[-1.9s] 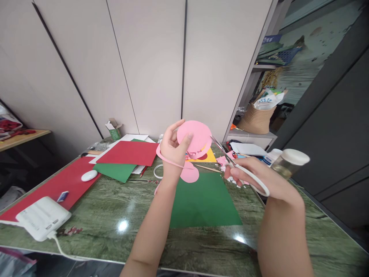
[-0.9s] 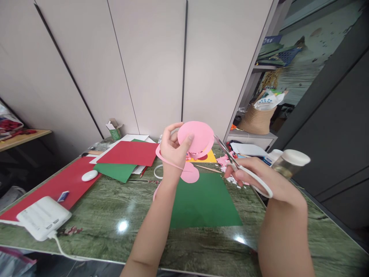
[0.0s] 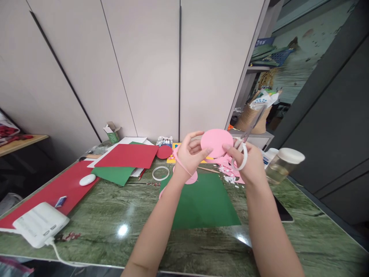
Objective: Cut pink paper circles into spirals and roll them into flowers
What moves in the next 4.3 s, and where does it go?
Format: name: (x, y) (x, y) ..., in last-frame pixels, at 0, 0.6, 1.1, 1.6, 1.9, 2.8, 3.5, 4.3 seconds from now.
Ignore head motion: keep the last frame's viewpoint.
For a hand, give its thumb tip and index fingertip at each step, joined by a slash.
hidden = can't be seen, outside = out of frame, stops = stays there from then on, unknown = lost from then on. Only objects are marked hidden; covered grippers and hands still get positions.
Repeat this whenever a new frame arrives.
pink paper circle with spiral strip: (217, 143) (225, 145) (208, 153) (196, 144) (195, 144) (199, 149) (208, 160) (191, 134)
white-handled scissors: (246, 138) (254, 138) (230, 147) (229, 155) (229, 155) (241, 146) (236, 145) (224, 157)
left hand: (214, 149)/(203, 134) (204, 166)/(205, 166) (207, 150)/(207, 140) (194, 141)/(189, 129) (194, 140)/(188, 128) (199, 144)/(198, 132) (211, 158)/(214, 140) (193, 139)/(188, 129)
right hand: (223, 146)/(232, 154) (232, 146)/(242, 153) (218, 156)/(222, 158) (224, 168)/(234, 175) (223, 168)/(235, 175) (231, 153)/(239, 170) (220, 155)/(223, 160) (219, 166)/(220, 173)

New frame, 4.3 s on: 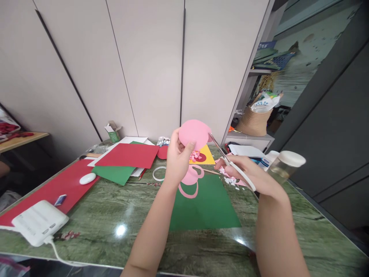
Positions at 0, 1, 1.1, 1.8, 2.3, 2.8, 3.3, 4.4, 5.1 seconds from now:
pink paper circle with spiral strip: (194, 135) (201, 139) (201, 139) (198, 137) stops
left hand: (196, 140)/(191, 130) (202, 145)/(200, 133) (202, 145)/(200, 132) (198, 143)/(196, 134) (195, 141)/(195, 135) (197, 142)/(197, 136) (195, 139)/(195, 135) (192, 139)/(193, 136) (197, 142)/(195, 137)

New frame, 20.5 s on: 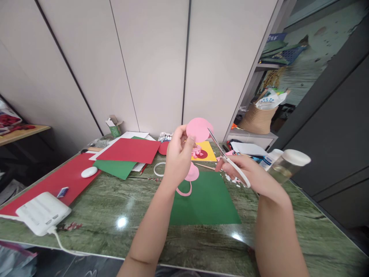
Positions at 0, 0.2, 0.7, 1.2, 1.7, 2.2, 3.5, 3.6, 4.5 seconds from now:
left hand: (197, 135)/(198, 131) (206, 138)/(203, 133) (205, 140)/(206, 135) (201, 139)/(202, 137) (203, 140)/(204, 139) (199, 138)/(201, 135) (202, 137)/(203, 136) (204, 138)/(205, 137) (199, 138)/(201, 135)

